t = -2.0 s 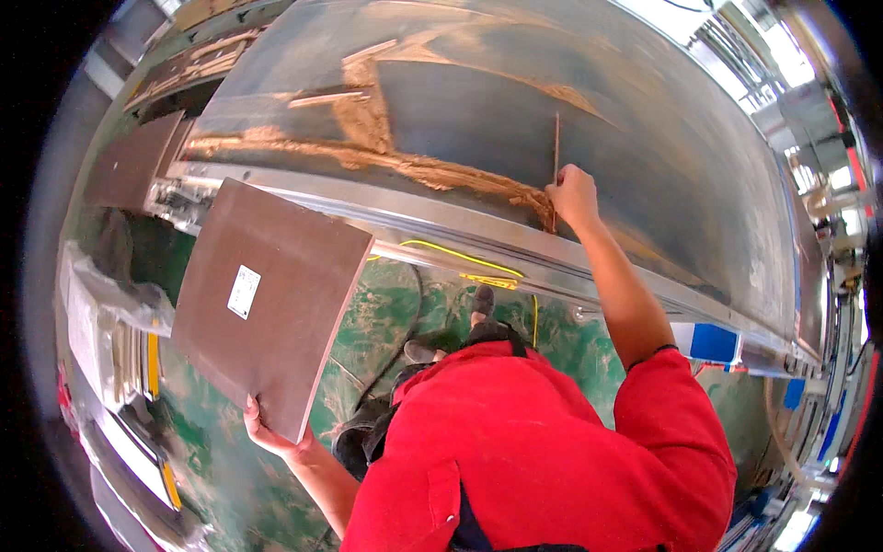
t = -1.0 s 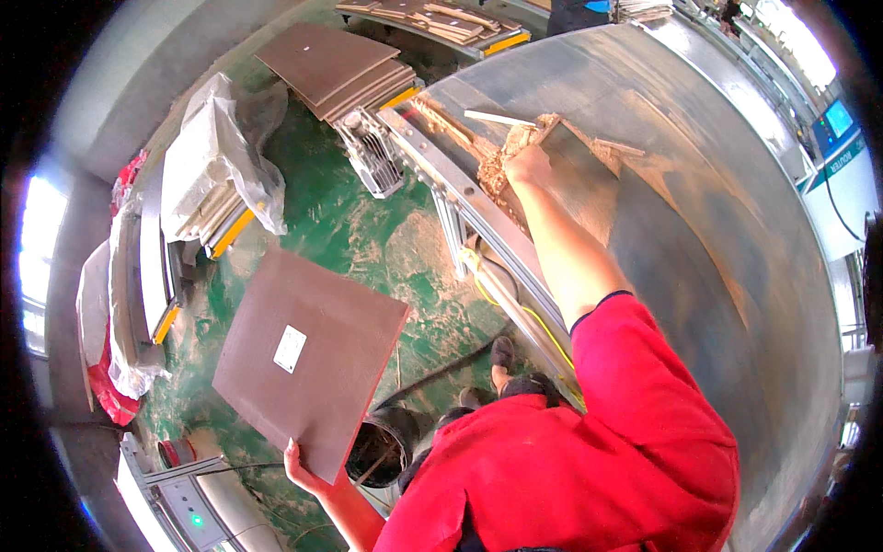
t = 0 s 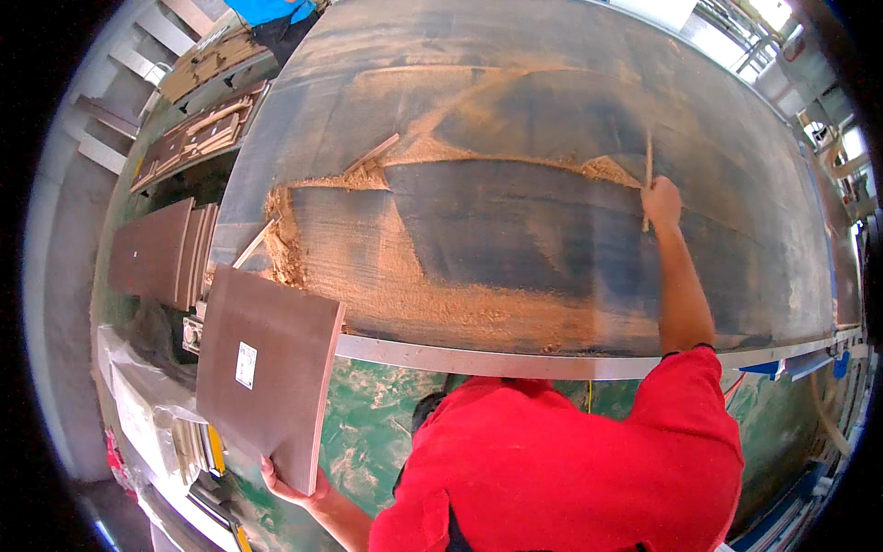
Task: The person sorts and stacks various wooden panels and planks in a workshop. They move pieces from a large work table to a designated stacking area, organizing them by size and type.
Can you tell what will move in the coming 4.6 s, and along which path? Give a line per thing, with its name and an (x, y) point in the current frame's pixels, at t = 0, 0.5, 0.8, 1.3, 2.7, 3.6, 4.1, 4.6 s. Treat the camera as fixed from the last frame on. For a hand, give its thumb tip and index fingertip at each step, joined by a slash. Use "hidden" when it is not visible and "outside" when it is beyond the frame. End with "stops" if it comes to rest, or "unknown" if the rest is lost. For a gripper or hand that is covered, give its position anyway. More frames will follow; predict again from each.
brown panel with white label: (268, 373) (248, 403) (222, 421) (200, 409) (206, 356) (216, 389) (211, 402) (207, 369)
bunch of thin wooden strips: (647, 179) (444, 151) (340, 182) (356, 183) (377, 242) (286, 239) (286, 225) (318, 193)
short wooden offcut: (373, 152) (373, 152) (311, 192) hidden hidden hidden hidden hidden
left hand: (261, 463)/(261, 438) (256, 488)/(253, 465) (234, 493)/(233, 472) (203, 472)/(206, 453) (192, 429)/(197, 404) (218, 443)/(219, 429) (218, 449)/(217, 439) (207, 418)/(208, 410)
right hand: (647, 189)/(652, 190) (445, 162)/(456, 161) (339, 193)/(350, 188) (369, 199)/(374, 196) (387, 282)/(391, 276) (305, 226)/(300, 226) (297, 219)/(294, 215) (318, 201)/(329, 194)

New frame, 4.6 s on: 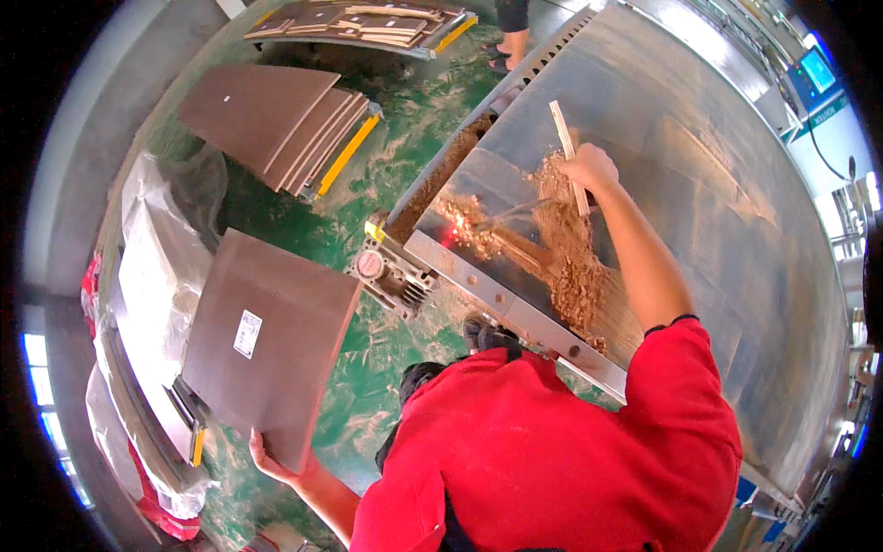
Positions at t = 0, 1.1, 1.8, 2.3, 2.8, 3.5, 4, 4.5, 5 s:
brown panel with white label: (268, 345) (246, 266) (260, 274) (261, 282) (242, 303) hidden hidden hidden hidden
bunch of thin wooden strips: (568, 156) (668, 281) (596, 241) (502, 162) (571, 172) (600, 190) (531, 134) (717, 313) (712, 344)
left hand: (252, 437)/(253, 414) (199, 328)/(215, 309) (210, 339)/(226, 317) (218, 348)/(230, 325) (186, 364)/(197, 344) (319, 367)/(334, 366) (303, 367)/(318, 364) (322, 300)/(336, 303) (324, 295)/(336, 299)
right hand: (567, 169)/(580, 166) (663, 291)/(671, 293) (578, 254)/(594, 254) (487, 173)/(503, 175) (552, 178)/(564, 177) (588, 196)/(597, 201) (524, 147)/(539, 148) (709, 327)/(713, 328) (703, 368)/(709, 366)

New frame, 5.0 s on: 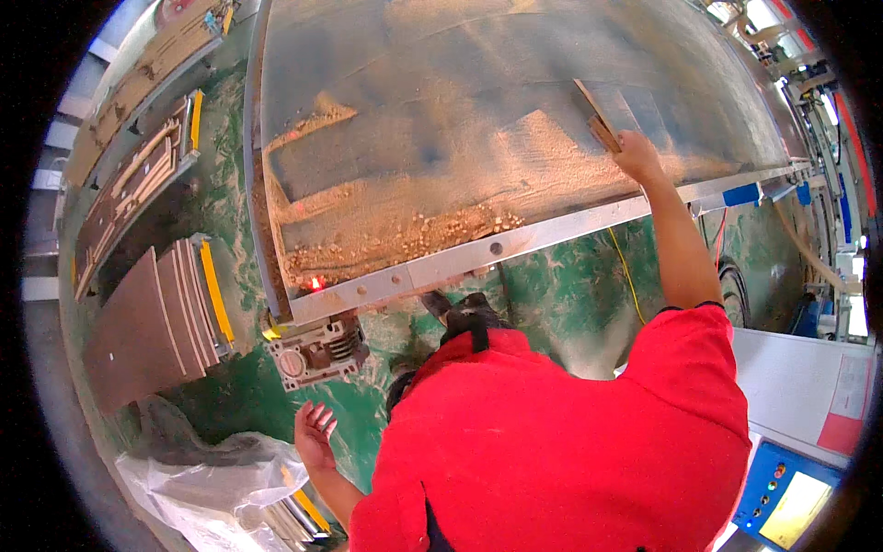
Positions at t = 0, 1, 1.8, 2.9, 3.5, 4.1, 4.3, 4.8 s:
bunch of thin wooden strips: (603, 127) (447, 170) (344, 212) (348, 143) (317, 114) (333, 72) (374, 64) (455, 30)
left hand: (300, 412)/(311, 403) (227, 468)/(235, 455) (143, 358)/(153, 350) (131, 182)/(143, 180) (145, 124)/(153, 125) (158, 92)/(165, 93) (164, 82)/(172, 83) (196, 41)/(202, 45)
right hand: (615, 151)/(619, 144) (450, 186)/(463, 172) (343, 243)/(363, 227) (331, 159)/(350, 156) (302, 125)/(319, 127) (316, 84)/(331, 88) (357, 73)/(373, 78) (442, 34)/(457, 37)

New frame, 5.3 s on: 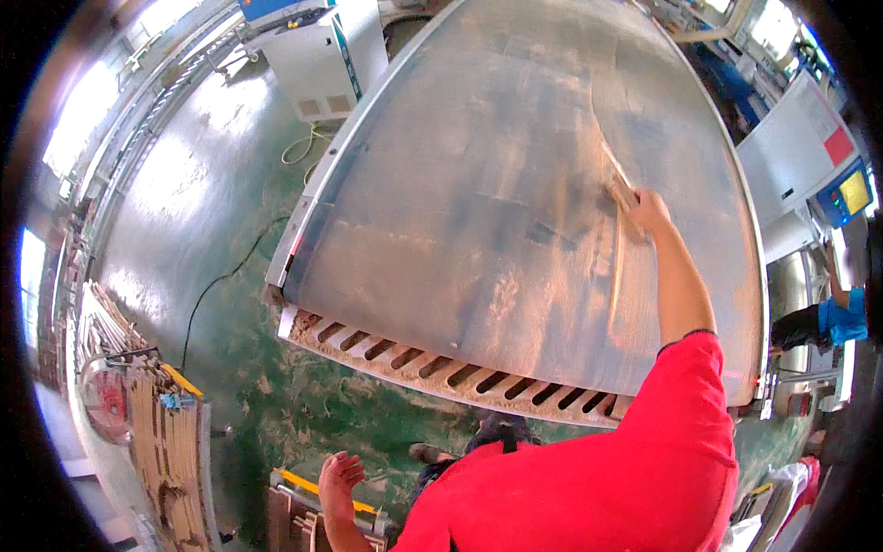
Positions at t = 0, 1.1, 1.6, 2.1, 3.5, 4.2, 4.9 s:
bunch of thin wooden strips: (622, 188) (272, 273) (196, 249) (253, 199) (411, 7) outside outside
left hand: (333, 461)/(344, 454) (208, 441)/(216, 433) (168, 417)/(174, 411) (155, 267)/(163, 267) outside/(393, 4) (379, 32)/(379, 38) (398, 21)/(396, 25)
right hand: (634, 206)/(635, 200) (271, 280)/(273, 278) (195, 250)/(194, 244) (253, 201)/(251, 198) (408, 6)/(407, 9) outside outside

